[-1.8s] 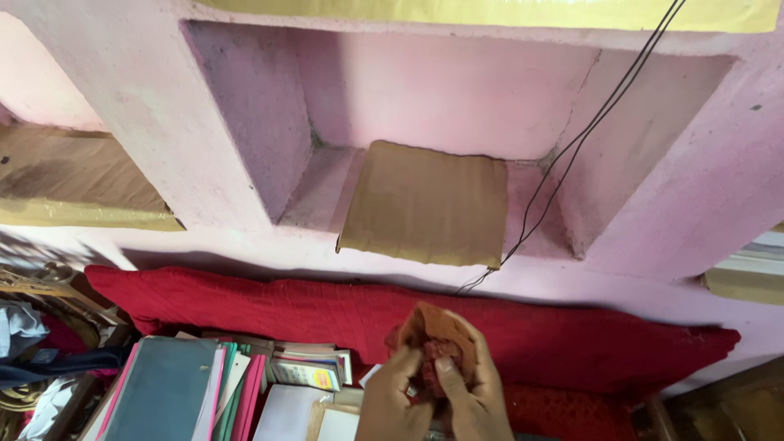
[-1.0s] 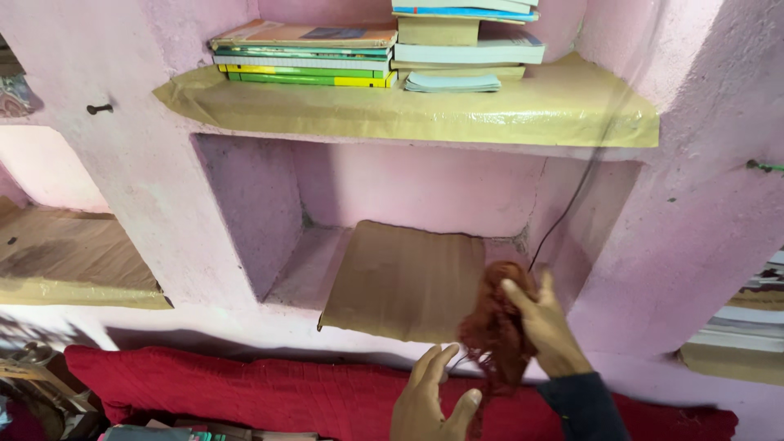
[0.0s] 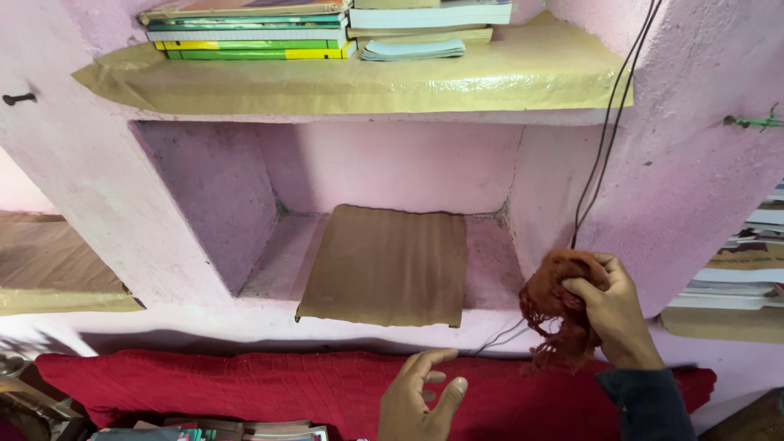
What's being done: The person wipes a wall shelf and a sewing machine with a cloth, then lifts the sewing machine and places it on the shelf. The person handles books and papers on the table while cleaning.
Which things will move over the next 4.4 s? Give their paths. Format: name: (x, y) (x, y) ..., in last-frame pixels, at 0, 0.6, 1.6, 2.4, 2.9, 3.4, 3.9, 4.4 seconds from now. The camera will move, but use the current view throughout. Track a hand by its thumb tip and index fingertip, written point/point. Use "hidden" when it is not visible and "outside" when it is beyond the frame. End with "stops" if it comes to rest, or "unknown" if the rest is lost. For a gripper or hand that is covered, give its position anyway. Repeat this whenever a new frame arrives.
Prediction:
rust-red cloth: (562, 303) (518, 269) (554, 290) (504, 332) outside outside outside outside
thin black wire: (590, 196) (560, 152) (762, 142) (623, 253) (623, 253) (623, 253) hidden hidden
left hand: (468, 376)/(453, 343) (519, 263)/(498, 230) (554, 278)/(533, 246) (503, 341)/(480, 302) outside/(489, 432) outside outside outside
right hand: (568, 276)/(576, 257) (563, 217)/(585, 200) (758, 151)/(765, 140) (537, 323)/(538, 285) outside/(516, 435) outside outside outside

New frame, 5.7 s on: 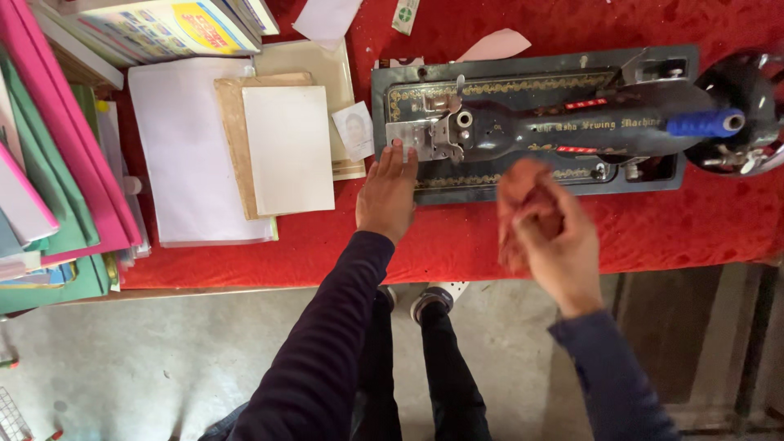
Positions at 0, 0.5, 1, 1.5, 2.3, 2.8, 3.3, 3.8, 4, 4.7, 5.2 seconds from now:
rust-red cloth: (524, 214) (472, 192) (461, 193) (470, 193) (489, 199) (504, 197) (491, 216) (414, 158) (422, 129) (500, 176) (441, 102)
left hand: (407, 196)/(410, 150) (402, 187)/(406, 158) (412, 216)/(411, 169) (420, 209)/(417, 181) (427, 229)/(401, 199) (432, 230)/(414, 193) (422, 233)/(368, 169) (355, 190)/(343, 166) (362, 207)/(348, 176) (419, 237)/(413, 211) (414, 230)/(415, 214)
right hand: (514, 213)/(535, 175) (426, 204)/(437, 174) (444, 212)/(466, 181) (447, 214)/(467, 191) (459, 197)/(463, 172) (477, 200)/(477, 174) (482, 224)/(479, 203) (366, 157)/(366, 135) (360, 108)/(378, 79) (493, 181)/(495, 158) (458, 98)/(461, 78)

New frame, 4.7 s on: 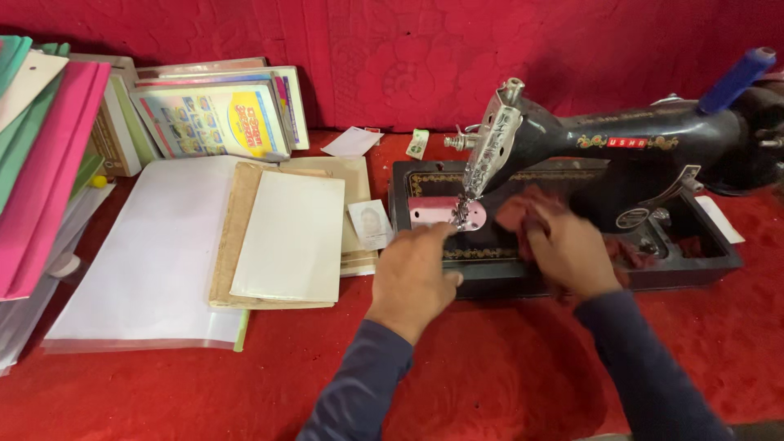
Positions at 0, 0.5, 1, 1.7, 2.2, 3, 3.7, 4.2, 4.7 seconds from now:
rust-red cloth: (539, 220) (458, 176) (573, 214) (537, 201) (565, 214) (606, 247) (496, 261) (442, 186) (470, 253)
left hand: (459, 270)/(450, 228) (449, 277)/(450, 245) (446, 276)/(452, 250) (446, 277)/(451, 256) (446, 279)/(450, 254) (443, 277)/(451, 256) (423, 255)/(427, 236) (369, 217)/(363, 185) (388, 216)/(392, 195)
right hand: (532, 225)/(527, 205) (476, 165)/(475, 156) (512, 199)/(507, 185) (525, 208)/(513, 183) (500, 191)/(500, 177) (610, 257)/(597, 231) (450, 280)/(434, 248) (374, 200)/(378, 176) (396, 286)/(387, 255)

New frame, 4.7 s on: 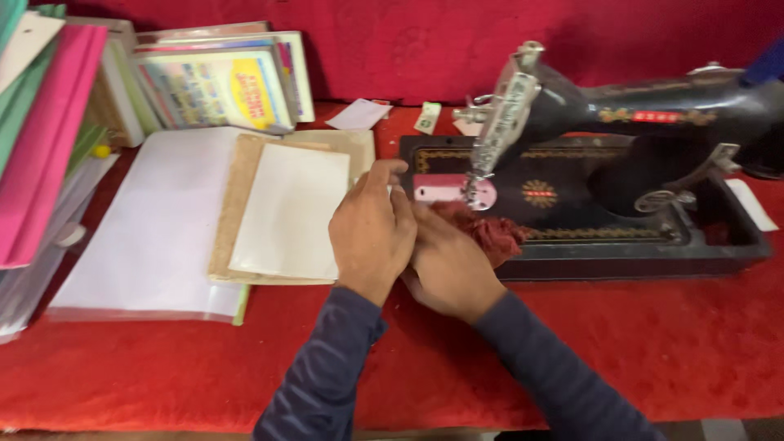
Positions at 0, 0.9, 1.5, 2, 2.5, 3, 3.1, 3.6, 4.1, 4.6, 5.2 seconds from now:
rust-red cloth: (484, 233) (645, 104) (693, 92) (593, 115) (600, 112) (586, 114) (581, 96) (603, 63) (555, 136) (551, 133) (606, 127)
left hand: (398, 190)/(402, 168) (484, 276)/(499, 241) (485, 278)/(505, 241) (481, 278)/(501, 245) (483, 281)/(504, 244) stops
right hand: (405, 264)/(396, 231) (643, 120)/(665, 67) (573, 35)/(572, 78) (562, 113)/(593, 74) (562, 60)/(559, 89) (567, 69)/(565, 48) (562, 96)/(574, 46) (610, 9)/(603, 17) (484, 173)/(470, 132) (525, 178)/(516, 142) (615, 136)/(617, 78)

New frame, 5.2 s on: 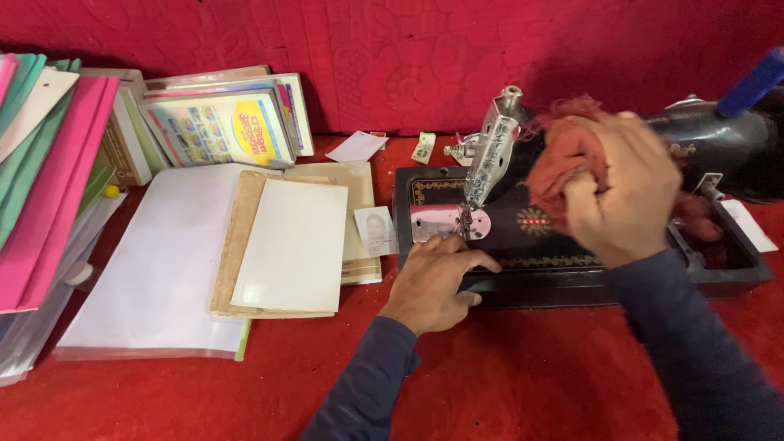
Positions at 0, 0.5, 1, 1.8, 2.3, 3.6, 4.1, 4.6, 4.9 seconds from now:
rust-red cloth: (570, 162) (565, 198) (592, 151) (674, 186) (745, 198) (656, 260) (519, 256) (609, 251) (551, 234)
right hand: (579, 169)/(574, 119) (570, 190)/(609, 167) (596, 164)/(590, 117) (690, 184)/(723, 183) outside (659, 276)/(658, 260) (516, 280)/(518, 262) (605, 259)/(615, 245) (540, 260)/(543, 234)

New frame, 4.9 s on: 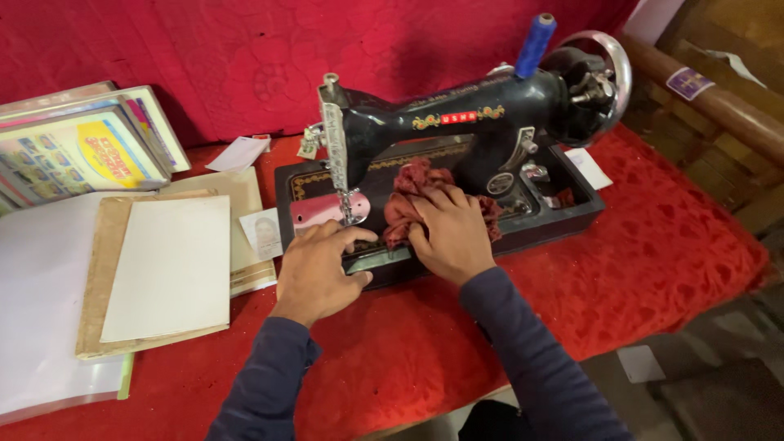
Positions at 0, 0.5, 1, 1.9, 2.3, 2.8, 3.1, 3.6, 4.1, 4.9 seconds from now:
rust-red cloth: (423, 198) (550, 153) (556, 166) (646, 74) (572, 50) (598, 61) (634, 84) (523, 191) (514, 203) (461, 182)
right hand: (417, 224)/(416, 200) (557, 161)/(547, 141) (575, 162)/(574, 147) (640, 107)/(640, 70) (567, 48)/(581, 24) (612, 54)/(631, 39) (662, 77)/(691, 56) (516, 195)/(531, 173) (516, 207)/(522, 187) (390, 163)/(411, 138)

